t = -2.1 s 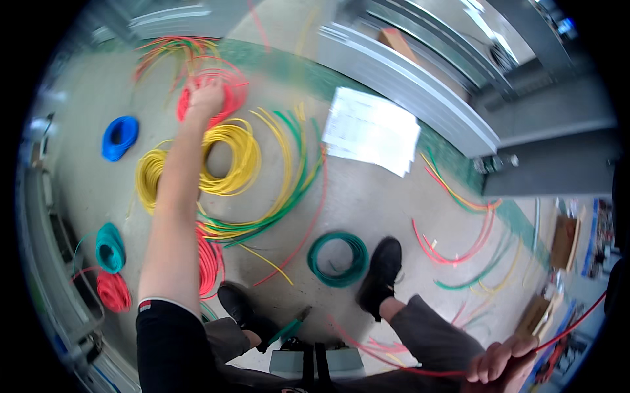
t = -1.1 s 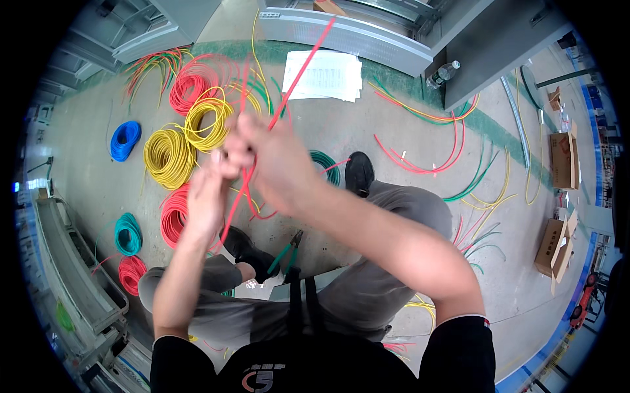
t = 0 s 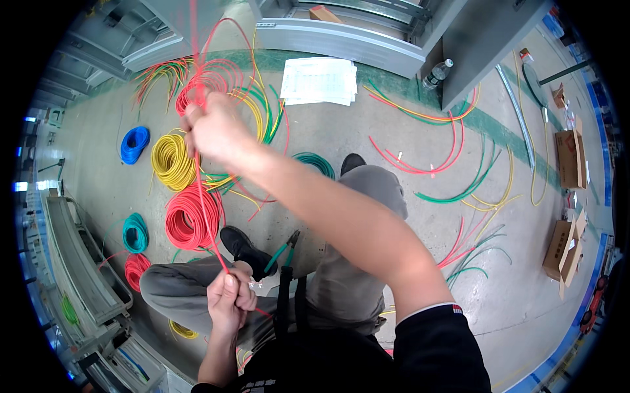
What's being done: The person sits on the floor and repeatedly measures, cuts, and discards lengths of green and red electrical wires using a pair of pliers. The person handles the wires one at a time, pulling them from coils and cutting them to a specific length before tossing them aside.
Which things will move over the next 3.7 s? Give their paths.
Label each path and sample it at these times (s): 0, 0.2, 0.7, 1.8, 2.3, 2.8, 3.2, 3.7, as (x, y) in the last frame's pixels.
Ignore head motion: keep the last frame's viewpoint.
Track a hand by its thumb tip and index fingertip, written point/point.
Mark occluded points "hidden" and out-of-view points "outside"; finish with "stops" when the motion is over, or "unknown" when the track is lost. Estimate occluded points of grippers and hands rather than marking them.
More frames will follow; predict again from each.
thin red wire length: (200, 128) (243, 115) (228, 142) (223, 171) (221, 167) (251, 159) (244, 148) (245, 147)
thin red wire length: (202, 196) (216, 185) (213, 191) (203, 181) (219, 173) (251, 166) (243, 156) (245, 154)
left hand: (227, 277)/(244, 284) (234, 294)/(253, 308) (240, 288)/(260, 295) (243, 284)/(255, 275) (246, 225)/(259, 226) (272, 216)/(288, 220) (269, 215)/(285, 221) (284, 225)/(299, 234)
right hand: (192, 103)/(186, 116) (231, 59)/(223, 68) (206, 114)/(203, 118) (226, 94)/(213, 99) (214, 138)/(207, 144) (250, 120)/(237, 127) (249, 123)/(237, 129) (252, 136)/(241, 140)

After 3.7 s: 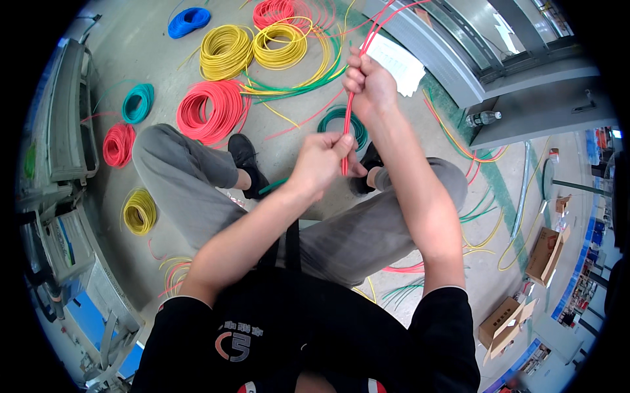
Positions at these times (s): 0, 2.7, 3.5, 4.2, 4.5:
green-handled cutting pliers: (276, 185) (294, 133) (291, 130) (294, 177) (293, 179)
thin red wire length: (360, 59) (341, 208) (341, 221) (426, 139) (480, 82)
thin red wire length: (355, 64) (350, 178) (333, 198) (429, 112) (467, 76)
left hand: (351, 137)/(358, 152) (291, 146)/(314, 135) (298, 148)/(297, 145) (292, 182)/(289, 177) (342, 118)/(340, 95)
right hand: (365, 57)/(351, 54) (333, 142)/(322, 141) (327, 153)/(317, 153) unknown

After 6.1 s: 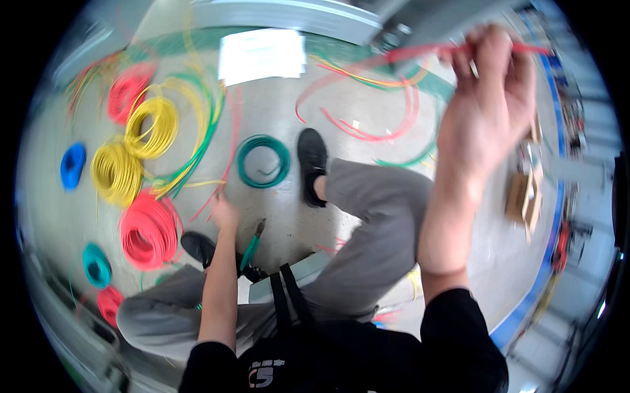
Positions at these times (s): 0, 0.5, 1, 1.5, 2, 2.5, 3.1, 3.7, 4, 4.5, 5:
thin red wire length: (404, 55) (425, 174) (403, 164) (394, 146) stops
thick red wire length: (397, 131) (397, 131) (397, 131) (397, 131) (401, 124) (369, 125) (227, 233) (224, 266) (221, 309) (225, 355) (226, 363)
thick red wire length: hidden hidden hidden hidden hidden hidden hidden (139, 237) (63, 337) (201, 288) (168, 306)
left hand: (228, 202)/(225, 192) (223, 224)/(222, 219) (237, 235)/(236, 232) (243, 237)/(242, 235) (241, 241)/(241, 239) (235, 222)/(234, 220) (145, 232)/(147, 233) (138, 224)/(140, 227) unknown
right hand: (503, 46)/(490, 33) (389, 184)/(386, 176) (356, 185)/(358, 184) (346, 157)/(345, 156) (366, 125)/(366, 123) (553, 95)/(553, 117) (241, 131)/(224, 117) (237, 154)/(227, 145) (205, 123)/(200, 134) (159, 195)/(147, 206) (175, 295)/(184, 304)

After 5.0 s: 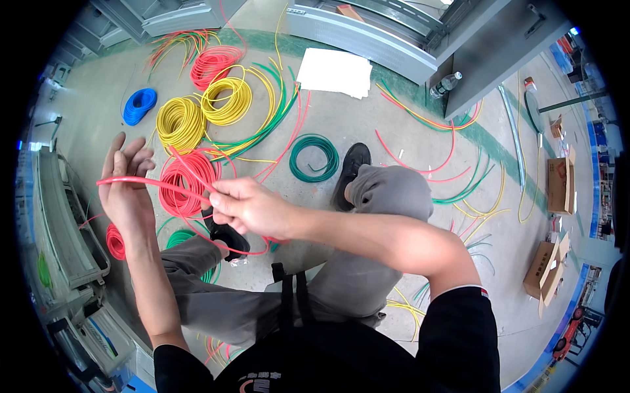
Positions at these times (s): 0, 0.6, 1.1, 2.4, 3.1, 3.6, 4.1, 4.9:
thick red wire length: (241, 218) (239, 216) (239, 213) (237, 218) (245, 210) (249, 206) (246, 208) (275, 125)
thick red wire length: (202, 198) (213, 214) (233, 221) (243, 231) (255, 224) (254, 220) (251, 219) (268, 132)
left hand: (132, 154)/(136, 137) (128, 168)/(139, 162) (171, 167)/(179, 154) (185, 169)/(187, 151) (195, 151)/(195, 139) (202, 157)/(198, 141) (200, 164)/(194, 147) (239, 208)/(241, 199)
right hand: (214, 191)/(216, 204) (225, 214)/(224, 227) (222, 211)/(215, 223) (226, 195)/(216, 201) (225, 187)/(218, 195) (230, 188)/(226, 199) (228, 191)/(226, 200) (295, 50)/(282, 53)

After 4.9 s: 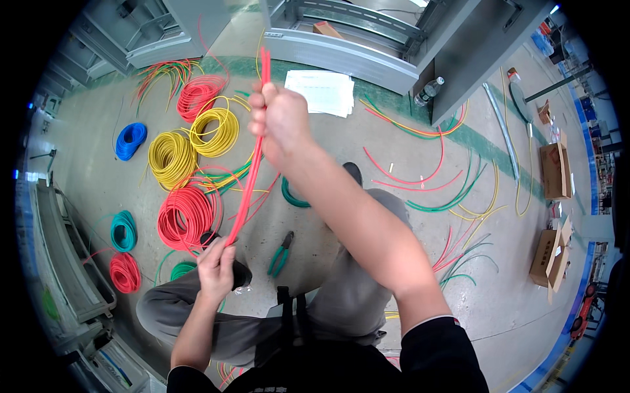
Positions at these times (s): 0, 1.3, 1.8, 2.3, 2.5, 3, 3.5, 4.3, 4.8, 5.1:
green-handled cutting pliers: (282, 254) (282, 254) (282, 254) (282, 254) (282, 254) (284, 211) (235, 224) (234, 253) (240, 246) (275, 260)
thick red wire length: (254, 167) (259, 153) (246, 194) (312, 173) (328, 149) (313, 150) (315, 170) (296, 192) (293, 183) (356, 165)
thick red wire length: (250, 172) (251, 157) (240, 188) (317, 168) (339, 146) (327, 145) (328, 159) (304, 177) (299, 168) (352, 182)
left hand: (232, 246)/(233, 237) (214, 283)/(213, 277) (201, 251)/(201, 246) (263, 203)/(257, 197) (297, 244)/(285, 235) (294, 213)/(292, 199) (258, 217)/(254, 174) (251, 241)/(256, 219) (262, 239)/(264, 247) (279, 264)/(271, 258)
right hand: (265, 86)/(253, 91) (270, 99)/(265, 100) (236, 161)/(234, 145) (297, 179)/(296, 177) (321, 154)/(314, 150) (307, 155)/(300, 151) (306, 171)/(298, 167) (287, 195)/(281, 190) (291, 178)/(287, 171) (370, 84)/(355, 86)

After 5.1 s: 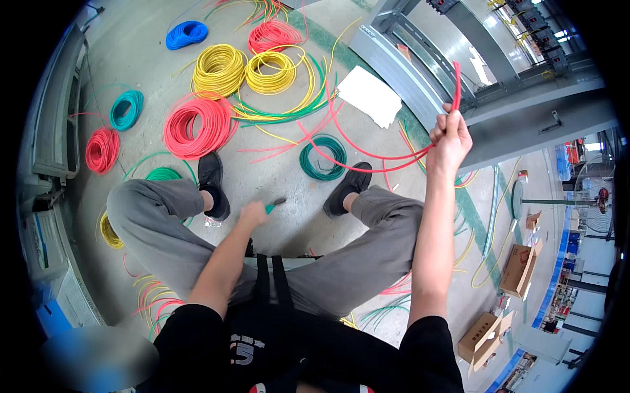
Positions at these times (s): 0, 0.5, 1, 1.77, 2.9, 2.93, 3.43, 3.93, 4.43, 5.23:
green-handled cutting pliers: (266, 208) (258, 220) (250, 232) stops
thick red wire length: (413, 155) (413, 163) (437, 173) (395, 179) (344, 147) (344, 152) (335, 183) (332, 202) (332, 187) (339, 190)
thick red wire length: (394, 169) (391, 178) (276, 171) (306, 141) (294, 140) (294, 140) hidden hidden hidden hidden
long thick red wire: hidden hidden hidden hidden (294, 205) (305, 212) (313, 139) (316, 171) (329, 194) (336, 206)
left hand: (266, 214)/(260, 206) (340, 159)/(340, 150) (278, 172)/(281, 171) (269, 149)/(268, 147) (301, 204)/(300, 198) (305, 220)/(305, 214) (234, 99)/(248, 93) (315, 155)/(328, 144) (258, 112)/(280, 105) (293, 134)/(310, 118)
right hand: (457, 111)/(445, 106) (462, 119)/(447, 111) (477, 136)/(467, 129) (469, 139)/(454, 131) (387, 82)/(354, 77) (399, 82)/(365, 73) (325, 127)/(313, 149) (307, 172)/(306, 209) (314, 153)/(298, 160) (319, 156)/(308, 173)

